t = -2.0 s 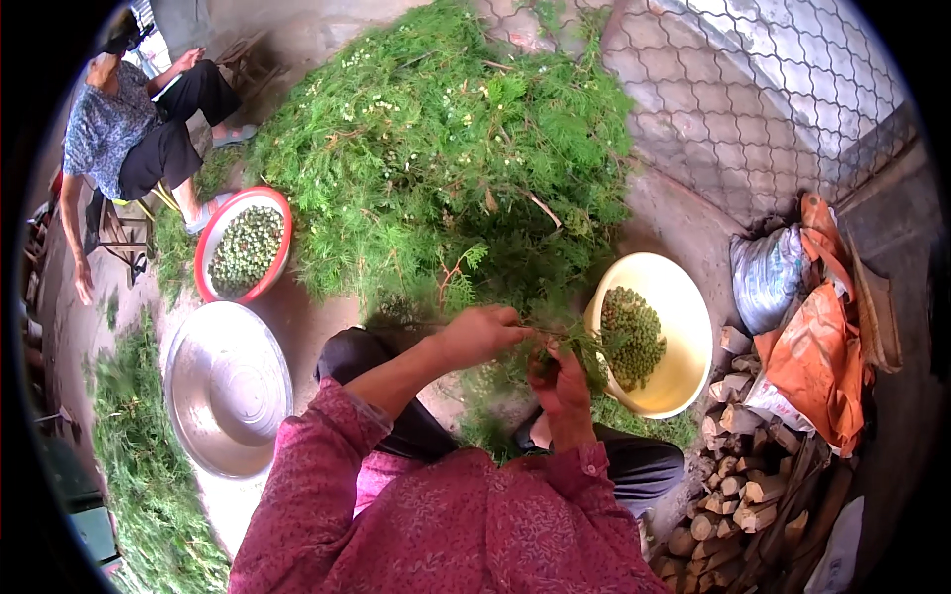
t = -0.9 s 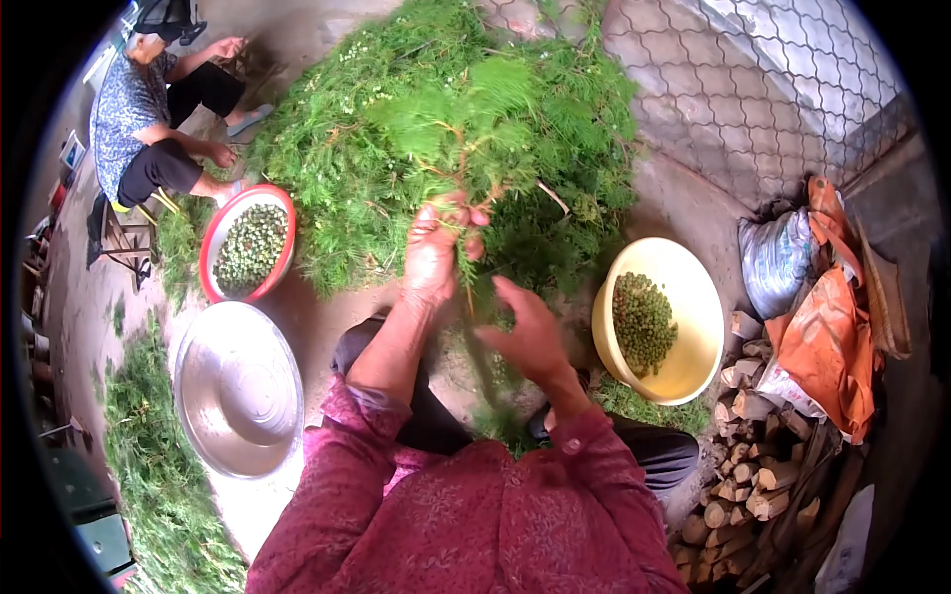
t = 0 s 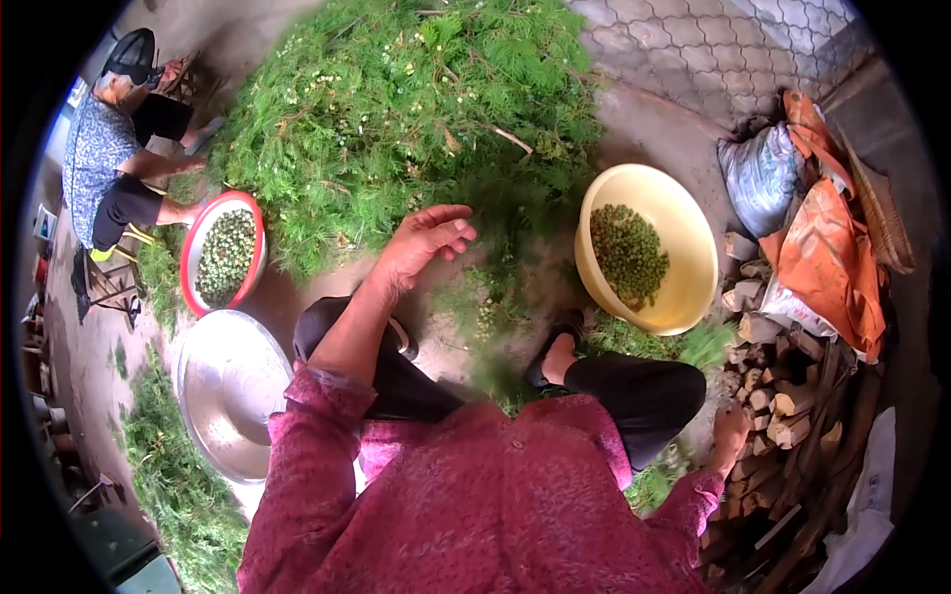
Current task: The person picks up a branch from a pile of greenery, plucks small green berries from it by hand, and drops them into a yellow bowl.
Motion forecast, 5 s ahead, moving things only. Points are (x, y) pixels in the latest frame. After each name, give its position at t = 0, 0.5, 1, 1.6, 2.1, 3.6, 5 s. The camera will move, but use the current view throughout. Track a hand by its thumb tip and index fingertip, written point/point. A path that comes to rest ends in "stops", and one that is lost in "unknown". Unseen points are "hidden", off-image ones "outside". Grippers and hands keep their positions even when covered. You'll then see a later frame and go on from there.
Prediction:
small sprig with green berries: (487, 313) (487, 313) (487, 313) (487, 313) (487, 313) (484, 323) (492, 243)
left hand: (462, 223)/(468, 212) (440, 226)/(447, 220) (397, 224)/(409, 217) (371, 223)/(386, 220) (352, 227)/(368, 224) (405, 239)/(410, 231) (480, 244)/(483, 242)
right hand: (723, 411)/(730, 402) (499, 342)/(501, 338) (459, 374)/(462, 368) (513, 309)/(514, 308) (546, 300)/(542, 302) (495, 337)/(498, 338) (548, 280)/(549, 282)

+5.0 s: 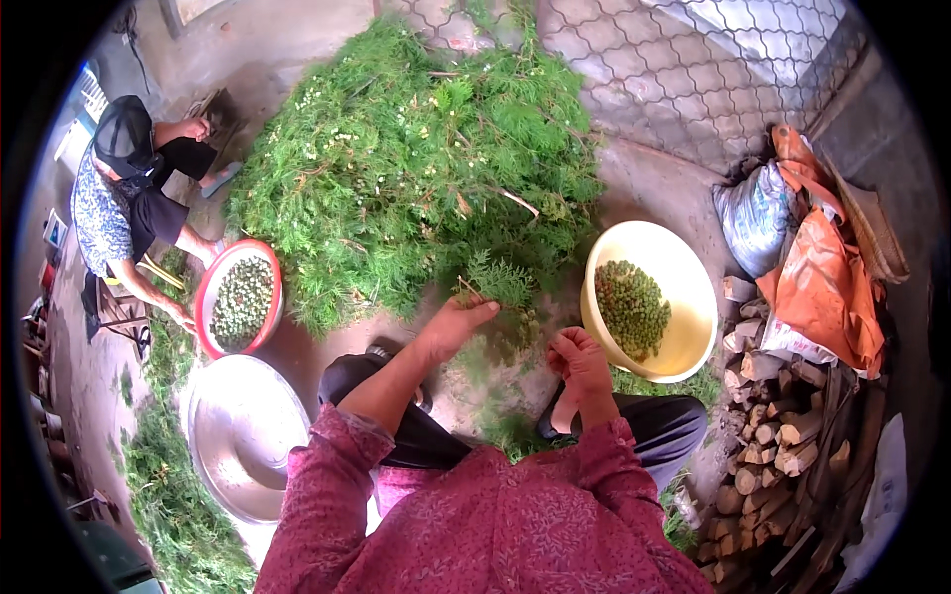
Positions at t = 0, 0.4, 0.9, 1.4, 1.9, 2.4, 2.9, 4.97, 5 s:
small sprig with green berries: (508, 304) (515, 311) (522, 350) (509, 359) (514, 358) (508, 370) (503, 373) (492, 356) (491, 355)
left hand: (496, 305)/(497, 303) (495, 311)/(504, 307) (483, 309)/(473, 269) (499, 360)/(516, 340) (498, 359)/(503, 357) (495, 361)/(503, 359) (490, 361)/(498, 361) (477, 348)/(479, 346) (475, 343)/(478, 342)
right hand: (558, 336)/(559, 338) (529, 345)/(540, 313) (528, 350)/(524, 337) (525, 353)/(516, 345) (532, 336)/(520, 342) (514, 352)/(511, 351) (510, 351)/(510, 355) (561, 351)/(554, 355) (581, 336)/(575, 338)

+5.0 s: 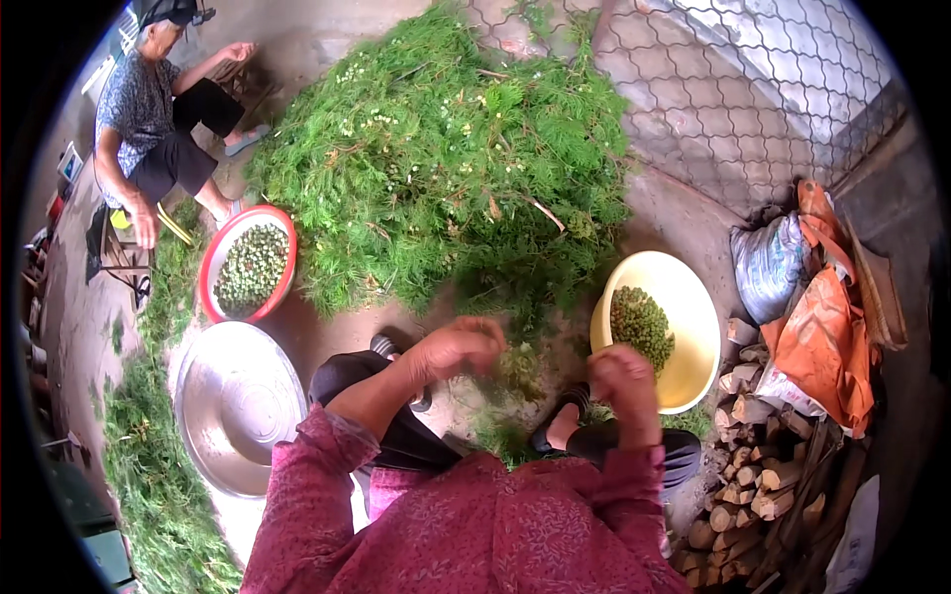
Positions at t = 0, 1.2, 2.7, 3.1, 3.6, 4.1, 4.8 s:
small sprig with green berries: (516, 365) (522, 402) (536, 401) (533, 401) (540, 398) (537, 378) (514, 368)
left hand: (498, 351)/(499, 350) (510, 389)/(513, 383) (521, 400)/(519, 401) (518, 404)/(517, 403) (522, 404)/(524, 397) (521, 392)/(527, 367) (499, 384)/(502, 359)
right hand: (601, 359)/(594, 360) (551, 395)/(557, 380) (565, 402)/(563, 396) (575, 390)/(572, 389) (585, 398)/(582, 394) (611, 393)/(607, 391) (636, 392)/(633, 390)

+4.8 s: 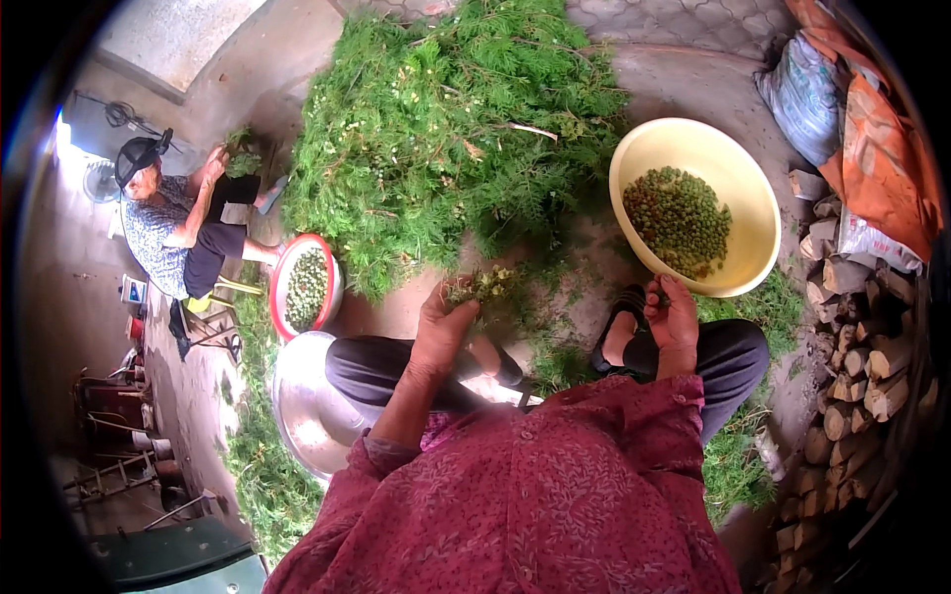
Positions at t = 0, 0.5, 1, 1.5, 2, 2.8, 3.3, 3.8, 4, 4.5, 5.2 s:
small sprig with green berries: (487, 284) (480, 286) (490, 287) (472, 278) (407, 269) (462, 272) (502, 281) (495, 289) (496, 290) (494, 277) (482, 295)
left hand: (475, 304)/(472, 278) (466, 307)/(463, 281) (477, 309)/(476, 281) (461, 291)/(461, 268) (403, 275)/(397, 254) (453, 287)/(456, 266) (483, 304)/(482, 273) (488, 302)/(494, 300) (493, 301)/(499, 299) (482, 290)/(483, 290) (474, 288)/(476, 291)
right hand: (665, 277)/(661, 275) (664, 276)/(660, 274) (707, 282)/(700, 278) (834, 374)/(831, 362) (748, 285)/(766, 277) (645, 251)/(626, 242) (510, 288)/(524, 269) (520, 293)/(518, 281) (524, 284)/(522, 275) (524, 279)/(521, 280) (510, 294)/(505, 298)

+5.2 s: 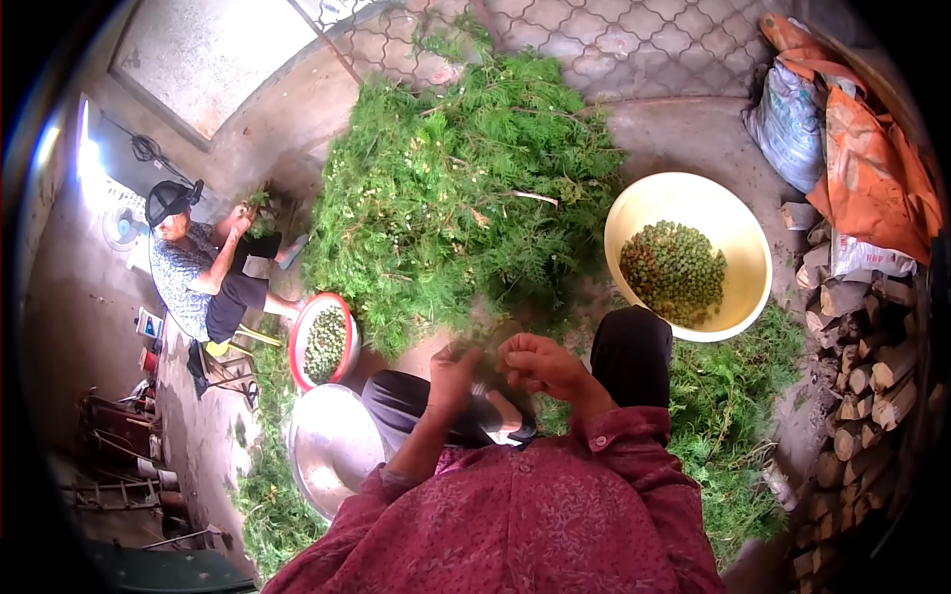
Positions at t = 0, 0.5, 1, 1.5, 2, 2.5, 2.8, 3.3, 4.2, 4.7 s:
small sprig with green berries: (486, 352) (509, 338) (486, 355) (512, 350) (523, 337) (521, 343) (522, 350) (474, 350) (496, 357) (493, 357)
left hand: (480, 346)/(481, 349) (496, 356)/(501, 355) (461, 349)/(467, 346) (488, 362)/(497, 362) (504, 368)/(491, 338) (510, 372)/(510, 355) (509, 373)/(511, 362) (457, 352)/(457, 342) (489, 354)/(491, 357) (481, 344)/(481, 352)
right hand: (510, 350)/(507, 354) (507, 354)/(509, 364) (519, 350)/(514, 349) (515, 364)/(503, 348) (518, 348)/(517, 346) (517, 361)/(517, 351) (516, 369)/(517, 357) (524, 367)/(521, 361) (511, 359)/(512, 358) (519, 352)/(516, 345)

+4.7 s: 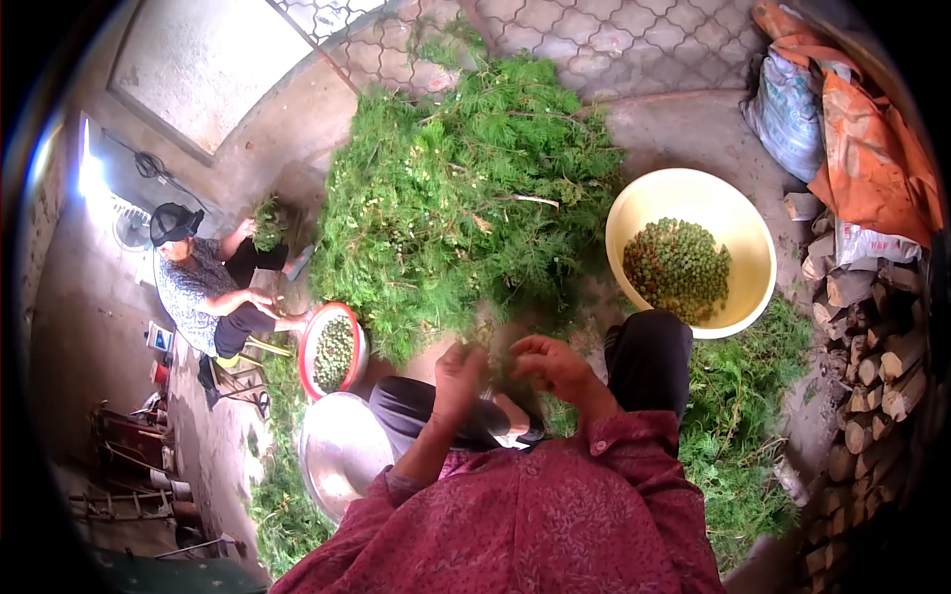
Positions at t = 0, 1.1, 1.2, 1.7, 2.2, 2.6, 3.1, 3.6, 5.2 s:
small sprig with green berries: (495, 361) (480, 352) (464, 346) (403, 342) (397, 346) (415, 343) (469, 277) (599, 292) (491, 289)
left hand: (482, 349)/(482, 357) (484, 364)/(485, 371) (467, 358)/(466, 368) (407, 342)/(399, 363) (396, 346)/(396, 360) (416, 345)/(420, 353) (468, 277)/(467, 276) (591, 291)/(595, 284) (488, 298)/(494, 292)
right hand: (520, 355)/(518, 348) (506, 393)/(502, 385) (511, 394)/(507, 387) (739, 220)/(768, 203) (670, 250)/(670, 245) (683, 255)/(681, 253) (727, 266)/(722, 264) (741, 260)/(732, 260) (603, 257)/(604, 248)

